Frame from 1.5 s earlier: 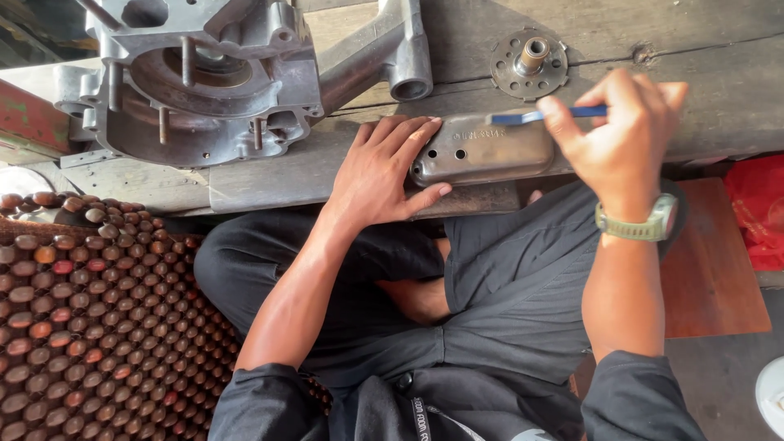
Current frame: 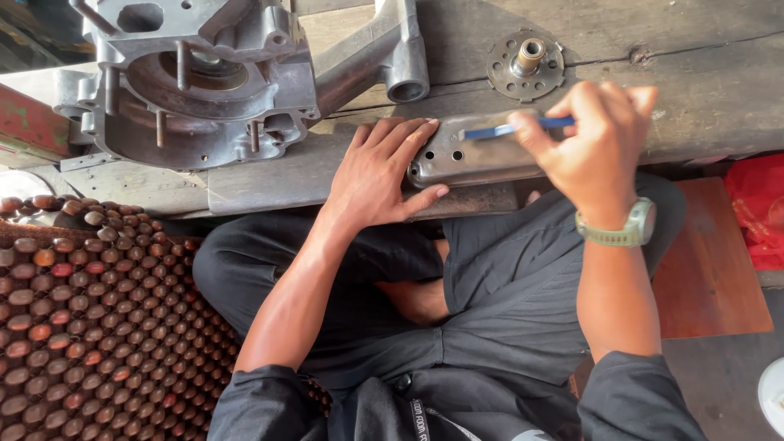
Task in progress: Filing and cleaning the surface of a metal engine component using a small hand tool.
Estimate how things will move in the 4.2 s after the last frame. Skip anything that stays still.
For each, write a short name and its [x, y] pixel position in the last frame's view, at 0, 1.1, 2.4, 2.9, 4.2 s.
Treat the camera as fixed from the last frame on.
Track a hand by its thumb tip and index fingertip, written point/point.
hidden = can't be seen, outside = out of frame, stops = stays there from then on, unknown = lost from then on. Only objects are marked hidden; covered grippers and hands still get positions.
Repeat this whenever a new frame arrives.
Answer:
small blue-handled wire brush: [519, 127] [520, 124] [544, 115] [544, 117] [533, 121]
right hand: [511, 110]/[554, 123] [515, 109]/[556, 122] [539, 102]/[577, 114] [539, 103]/[578, 116] [525, 109]/[569, 120]

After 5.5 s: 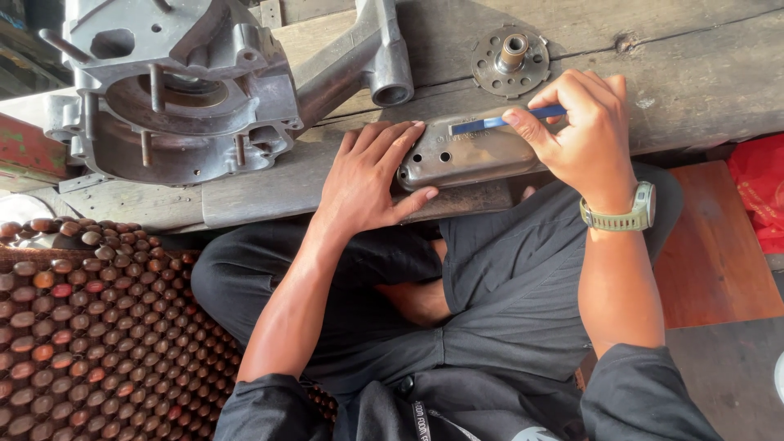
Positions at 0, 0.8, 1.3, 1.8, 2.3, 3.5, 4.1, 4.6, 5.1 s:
small blue-handled wire brush: [510, 119] [659, 33] [652, 33] stops
right hand: [500, 113]/[540, 115] [666, 43]/[670, 23] [659, 54]/[668, 4] [664, 55]/[665, 4] [662, 55]/[662, 0] stops

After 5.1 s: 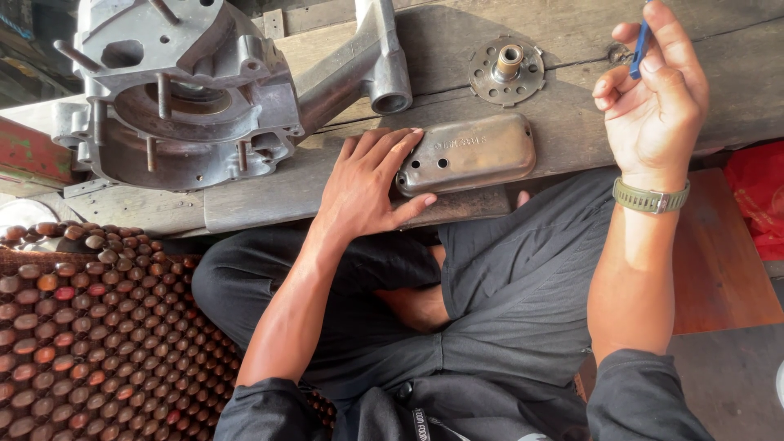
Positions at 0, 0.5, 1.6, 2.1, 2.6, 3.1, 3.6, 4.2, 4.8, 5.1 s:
small blue-handled wire brush: [642, 37] [646, 34] [648, 26] [643, 23] outside outside outside [647, 19] [535, 71] [509, 89]
right hand: [652, 63]/[654, 7] [657, 58]/[658, 2] [662, 50]/outside [656, 48]/outside outside outside outside [646, 55]/[640, 9] [552, 103]/[556, 58] [546, 109]/[534, 84]

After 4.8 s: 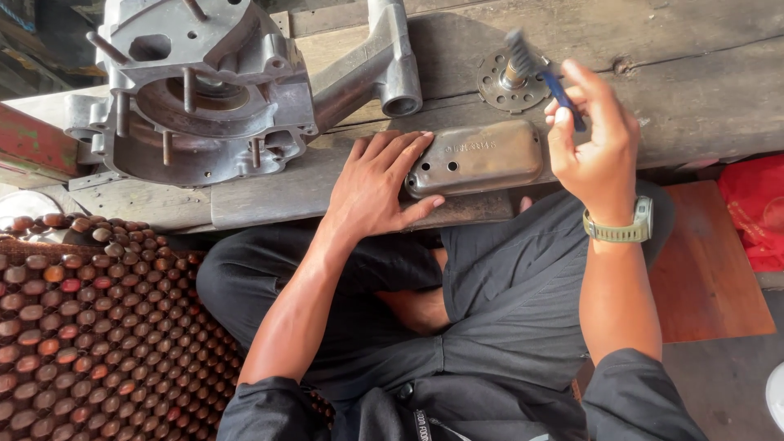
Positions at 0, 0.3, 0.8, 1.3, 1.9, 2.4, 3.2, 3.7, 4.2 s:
small blue-handled wire brush: [548, 78] [521, 95] [512, 112] [517, 110] [513, 128] [531, 125] [545, 126] [540, 131] [535, 138]
right hand: [563, 110]/[569, 66] [556, 116]/[546, 91] [539, 126]/[532, 102] [537, 121]/[533, 102] [525, 132]/[534, 124] [542, 125]/[553, 121] [564, 113]/[572, 123] [563, 110]/[574, 130] [554, 117]/[566, 135]

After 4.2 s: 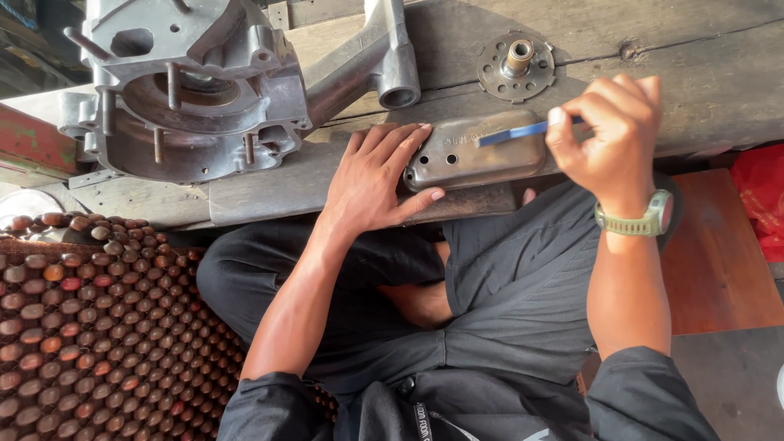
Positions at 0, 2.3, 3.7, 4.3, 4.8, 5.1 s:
small blue-handled wire brush: [533, 129] [549, 124] [553, 120] [518, 138] [509, 140] [551, 116]
right hand: [553, 107]/[565, 126] [575, 103]/[581, 117] [572, 105]/[573, 95] [538, 118]/[540, 111] [531, 120]/[533, 116] [566, 103]/[568, 100]

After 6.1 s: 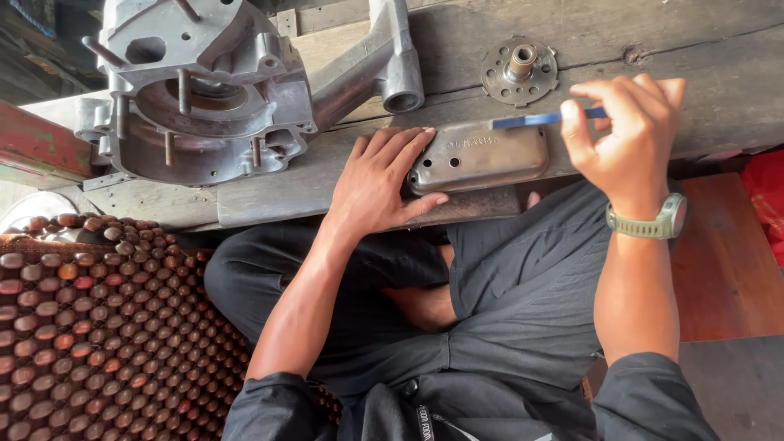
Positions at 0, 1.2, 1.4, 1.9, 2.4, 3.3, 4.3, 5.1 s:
small blue-handled wire brush: [549, 118] [522, 134] [559, 113] [559, 113] [562, 112] [560, 113] [548, 122] [577, 128]
left hand: [447, 196]/[428, 126] [445, 199]/[427, 127] [446, 198]/[428, 126] [447, 197]/[443, 130] [447, 192]/[441, 127] [451, 182]/[436, 123] stops
right hand: [568, 103]/[570, 96] [541, 117]/[544, 107] [576, 99]/[579, 89] [576, 99]/[581, 90] [579, 98]/[583, 87] [576, 101]/[579, 88] [563, 108]/[569, 118] [557, 128]/[592, 130]

